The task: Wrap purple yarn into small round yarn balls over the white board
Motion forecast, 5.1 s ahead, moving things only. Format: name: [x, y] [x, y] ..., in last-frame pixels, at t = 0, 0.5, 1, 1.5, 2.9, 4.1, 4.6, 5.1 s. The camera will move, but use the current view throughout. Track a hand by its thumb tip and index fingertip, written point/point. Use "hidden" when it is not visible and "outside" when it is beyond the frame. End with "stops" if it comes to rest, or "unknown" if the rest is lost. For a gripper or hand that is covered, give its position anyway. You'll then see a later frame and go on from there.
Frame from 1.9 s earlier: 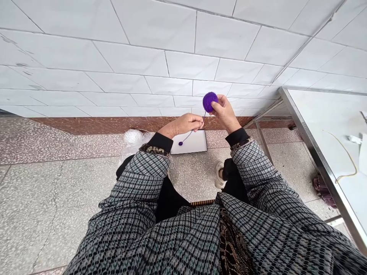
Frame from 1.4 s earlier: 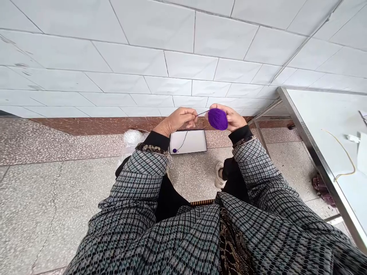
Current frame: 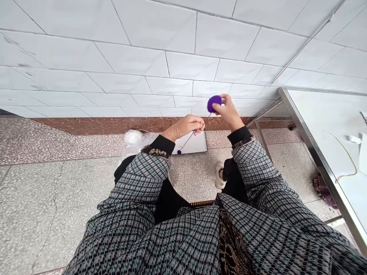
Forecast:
large purple yarn ball: [214, 104] [221, 100] [204, 132] [207, 112] [202, 127] [210, 104] [204, 129] [202, 116]
tiny purple yarn ball: [179, 152] [185, 151] [194, 149] [188, 151] [193, 149] [204, 139] [201, 136] [198, 133]
left hand: [201, 127]/[201, 131] [198, 122]/[194, 126] [194, 123]/[194, 126] [198, 127]/[195, 132] [192, 119]/[191, 124] [199, 129]/[196, 133] [190, 118]/[189, 122] [198, 128]/[197, 131]
right hand: [208, 103]/[215, 96] [218, 102]/[209, 95] [207, 137]/[201, 127] [204, 113]/[207, 104] [198, 129]/[196, 123] [204, 103]/[210, 99] [207, 131]/[202, 122] [201, 117]/[206, 111]

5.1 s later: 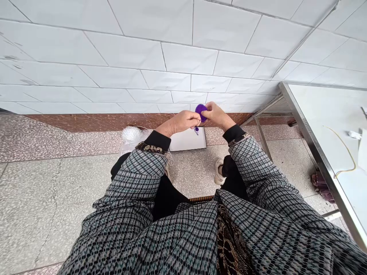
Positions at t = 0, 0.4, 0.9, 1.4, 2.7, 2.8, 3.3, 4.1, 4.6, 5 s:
large purple yarn ball: [201, 112] [210, 103] [200, 129] [205, 107] [200, 129] [199, 131] [203, 116] [205, 111] [198, 134] [207, 109]
tiny purple yarn ball: [197, 129] [202, 135] [198, 147] [196, 148] [203, 148] [204, 148] [206, 149] [202, 149] stops
left hand: [197, 124]/[196, 127] [190, 115]/[189, 119] [188, 118]/[187, 122] [196, 134]/[194, 138] [191, 125]/[191, 129] [190, 123]/[189, 126] [199, 137]/[198, 140] [196, 135]/[195, 139] [190, 124]/[190, 128] [199, 132]/[198, 136]
right hand: [200, 113]/[205, 107] [208, 103]/[202, 95] [202, 133]/[197, 125] [201, 106]/[204, 101] [198, 132]/[198, 126] [196, 132]/[195, 128] [199, 117]/[203, 111] [199, 111]/[202, 107] [196, 137]/[193, 135] [200, 108]/[205, 108]

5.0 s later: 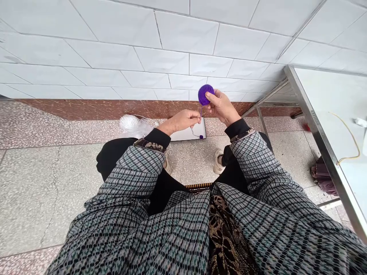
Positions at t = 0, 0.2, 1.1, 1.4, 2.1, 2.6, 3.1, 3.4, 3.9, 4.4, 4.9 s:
large purple yarn ball: [206, 95] [201, 114] [200, 115] [201, 114] [199, 128] [208, 92] [196, 122] [195, 117] [200, 115] [213, 87] [205, 107]
tiny purple yarn ball: [201, 137] [202, 137] [202, 133] [199, 130] [193, 137] [184, 139] [183, 138] [182, 138] [178, 129] [199, 108] [184, 127]
left hand: [197, 120]/[197, 124] [193, 117]/[194, 121] [192, 118]/[191, 122] [185, 112]/[184, 117] [188, 116]/[188, 119] [194, 128]/[191, 131] [187, 121]/[185, 124] [187, 114]/[186, 117] [193, 119]/[192, 122] [194, 121]/[192, 125] [188, 115]/[188, 120]
right hand: [199, 93]/[204, 94] [196, 116]/[199, 110] [198, 117]/[198, 110] [202, 114]/[195, 110] [200, 129]/[194, 119] [202, 91]/[206, 91] [197, 128]/[192, 120] [196, 122]/[192, 112] [198, 120]/[199, 112] [211, 83]/[210, 86] [203, 108]/[199, 102]

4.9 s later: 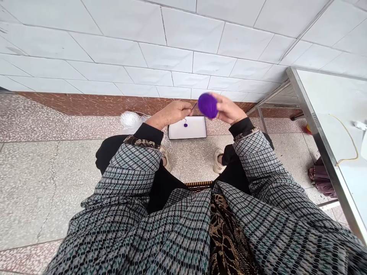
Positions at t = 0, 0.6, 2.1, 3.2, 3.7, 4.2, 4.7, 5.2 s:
large purple yarn ball: [208, 105] [197, 129] [199, 133] [197, 117] [203, 99] [196, 118] [201, 106] [209, 95]
tiny purple yarn ball: [186, 125] [185, 139] hidden hidden [187, 120] [200, 127] [201, 130] [201, 131]
left hand: [190, 114]/[189, 118] [189, 116]/[188, 120] [194, 128]/[193, 129] [191, 118]/[190, 121] [192, 116]/[192, 120] [190, 116]/[190, 119] [188, 116]/[188, 119] [198, 131]/[194, 132]
right hand: [206, 107]/[201, 101] [198, 133]/[193, 124] [197, 138]/[196, 132] [195, 120]/[195, 113] [199, 98]/[201, 97] [193, 120]/[193, 114] [198, 104]/[199, 105] [207, 91]/[210, 95]

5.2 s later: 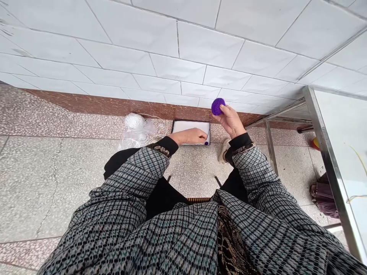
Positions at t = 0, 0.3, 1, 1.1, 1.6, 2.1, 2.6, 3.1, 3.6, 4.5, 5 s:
large purple yarn ball: [218, 107] [212, 115] [209, 114] [214, 108] [204, 130] [211, 115] [204, 128] [208, 122] [207, 120] [202, 128] [217, 108]
tiny purple yarn ball: [206, 144] [206, 144] [202, 143] [197, 143] [186, 142] [190, 139] [197, 142] [193, 142] [198, 143] [207, 143] [207, 143]
left hand: [203, 142]/[199, 143] [200, 142]/[197, 144] [199, 126]/[198, 129] [202, 131]/[200, 134] [195, 118]/[195, 121] [201, 133]/[200, 136] [195, 117]/[195, 121] [200, 129]/[200, 132] [198, 122]/[197, 125] [197, 118]/[198, 121] [197, 129]/[195, 133]
right hand: [217, 103]/[219, 106] [209, 117]/[216, 111] [209, 115]/[208, 111] [212, 108]/[215, 107] [203, 132]/[201, 124] [205, 116]/[213, 111] [205, 126]/[202, 120] [204, 122]/[209, 118] [208, 118]/[205, 114] [200, 126]/[200, 123] [217, 103]/[214, 105]

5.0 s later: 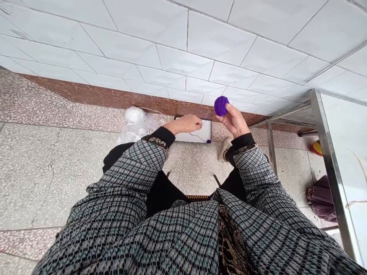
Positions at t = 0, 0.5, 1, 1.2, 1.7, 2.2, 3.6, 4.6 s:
large purple yarn ball: [221, 106] [215, 116] [205, 126] [210, 114] [210, 123] [217, 107] [204, 128] [206, 127]
tiny purple yarn ball: [209, 141] [209, 141] [209, 141] [209, 141] [207, 140] [201, 141] [194, 138] [190, 140]
left hand: [199, 127]/[197, 130] [202, 132]/[201, 136] [198, 115]/[198, 119] [203, 121]/[203, 124] [201, 124]/[201, 127] [205, 128]/[203, 132] [199, 116]/[200, 119] [199, 116]/[201, 120]
right hand: [221, 101]/[218, 104] [211, 118]/[213, 111] [205, 130]/[199, 123] [209, 119]/[205, 111] [208, 127]/[208, 120] [215, 108]/[216, 105] [205, 133]/[201, 129] [203, 129]/[202, 127]

